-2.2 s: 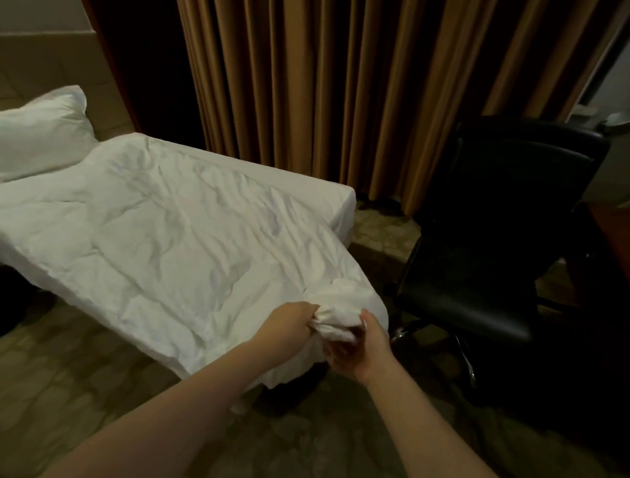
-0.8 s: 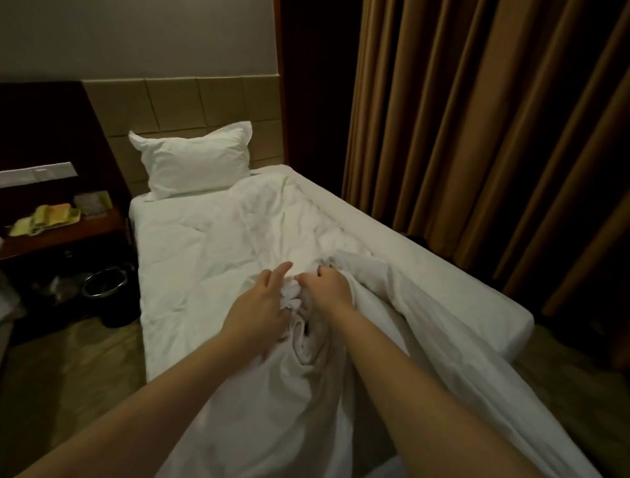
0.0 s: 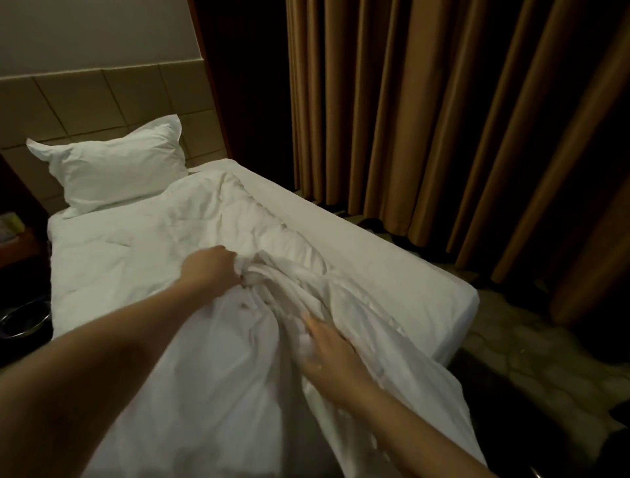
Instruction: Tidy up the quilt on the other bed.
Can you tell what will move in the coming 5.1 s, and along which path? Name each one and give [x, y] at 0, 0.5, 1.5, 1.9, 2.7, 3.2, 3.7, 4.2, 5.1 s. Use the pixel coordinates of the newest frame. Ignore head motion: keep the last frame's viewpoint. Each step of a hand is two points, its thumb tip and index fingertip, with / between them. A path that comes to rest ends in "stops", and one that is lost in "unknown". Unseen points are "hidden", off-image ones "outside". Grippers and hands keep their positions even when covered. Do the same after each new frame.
white quilt: [246, 315] [185, 310] [186, 312] [207, 293] [255, 348] [228, 377] [250, 346] [240, 338] outside
left hand: [242, 267]/[233, 262] [121, 289]/[108, 296] [108, 258]/[101, 254] [298, 294]/[266, 254] [381, 339]/[349, 283] [342, 377]/[327, 350] [348, 367]/[316, 329] [259, 322]/[242, 329] outside
right hand: [291, 351]/[299, 307] [349, 327]/[339, 319] [295, 171]/[285, 183] [321, 134]/[300, 125] [375, 192]/[363, 184] [466, 258]/[459, 229] [356, 329]/[348, 347] [308, 323]/[354, 318] unknown

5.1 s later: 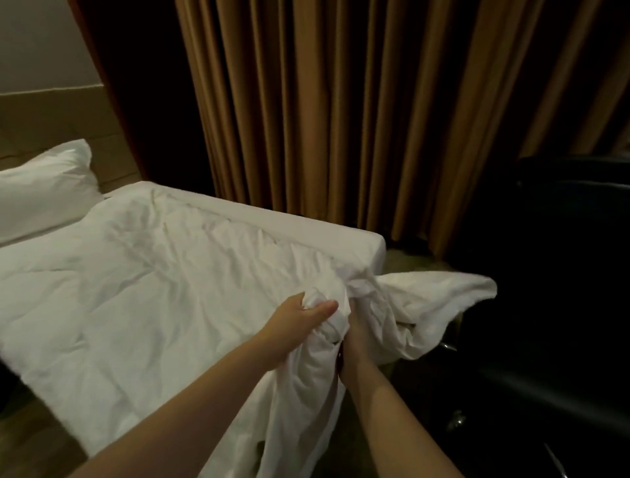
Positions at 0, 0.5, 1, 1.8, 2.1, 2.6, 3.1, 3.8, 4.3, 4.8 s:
white quilt: [202, 301] [255, 445] [242, 282] [242, 282] [242, 282] [242, 282] [242, 282] [242, 282] [242, 282] [187, 274]
left hand: [335, 301]/[335, 305] outside outside outside outside outside outside [39, 249]/[58, 238] [45, 260]/[50, 262] [30, 248]/[30, 244]

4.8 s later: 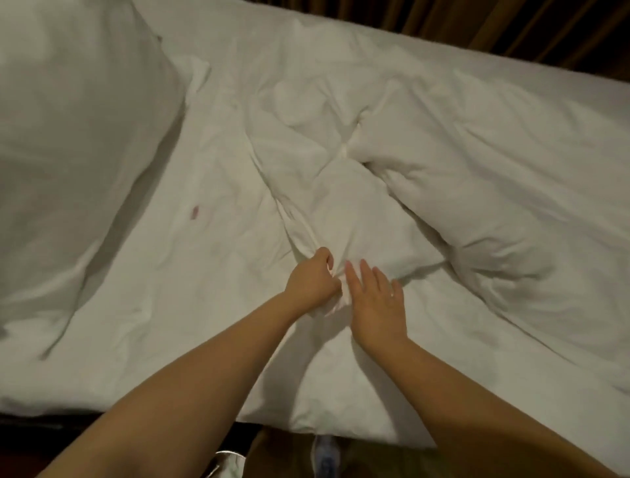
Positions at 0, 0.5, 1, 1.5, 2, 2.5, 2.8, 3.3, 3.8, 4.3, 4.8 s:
white quilt: [463, 207] [384, 216] [354, 219] [341, 216] [333, 224] [416, 160] [399, 159] [489, 271] [489, 271] [541, 272] [571, 300]
left hand: [335, 275]/[327, 266] [39, 418]/[32, 421] [131, 373]/[117, 360] [132, 367]/[128, 367] [97, 370]/[98, 373] outside outside [222, 404]/[218, 351] [604, 463]/[610, 399] [599, 387]/[611, 351] outside
right hand: [355, 312]/[352, 260] [238, 432]/[235, 355] [243, 405]/[216, 363] [222, 390]/[216, 343] [148, 433]/[168, 353] [261, 67]/[230, 78] [55, 255]/outside outside/[417, 442] outside outside outside

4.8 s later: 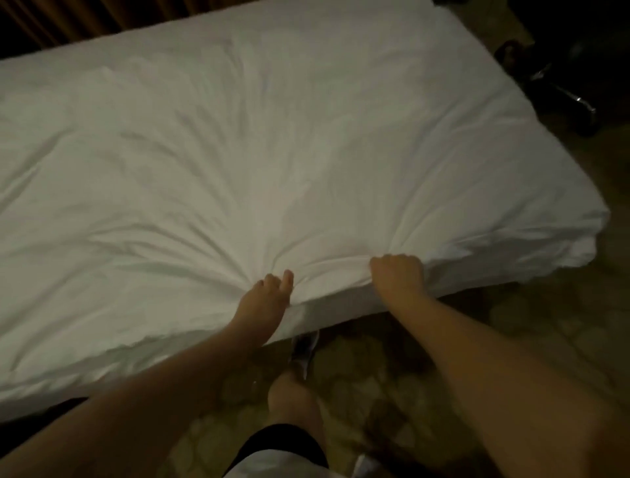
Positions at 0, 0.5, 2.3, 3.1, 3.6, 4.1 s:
white quilt: [266, 197] [239, 177] [239, 177] outside outside outside
left hand: [282, 308]/[284, 270] [402, 363]/[406, 308] [623, 257]/[616, 234] outside outside outside
right hand: [382, 267]/[382, 278] [508, 350]/[509, 294] [611, 248]/[584, 259] outside outside outside

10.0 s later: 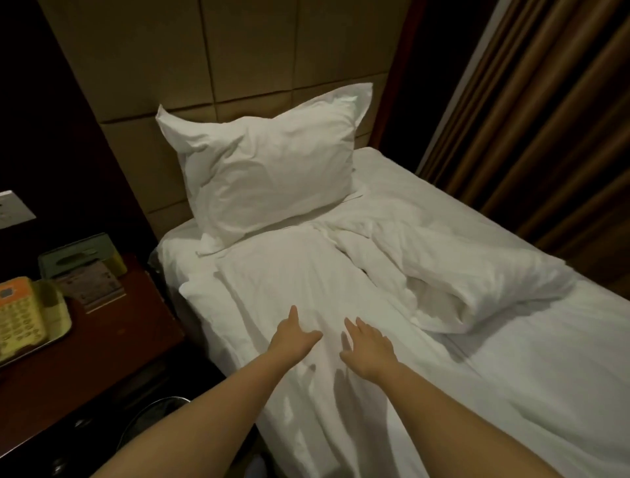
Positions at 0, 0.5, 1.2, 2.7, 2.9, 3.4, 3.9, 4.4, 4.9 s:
white quilt: [413, 345] [413, 345] [407, 358] [419, 386] [435, 371] [435, 371] [435, 371] [435, 371] [447, 352]
left hand: [320, 327]/[290, 303] outside outside outside outside outside [257, 379]/[262, 334] [379, 281]/[384, 249] [472, 310]/[480, 285]
right hand: [343, 342]/[348, 312] outside outside outside outside outside [342, 381]/[339, 338] [427, 289]/[436, 261] [480, 298]/[486, 322]

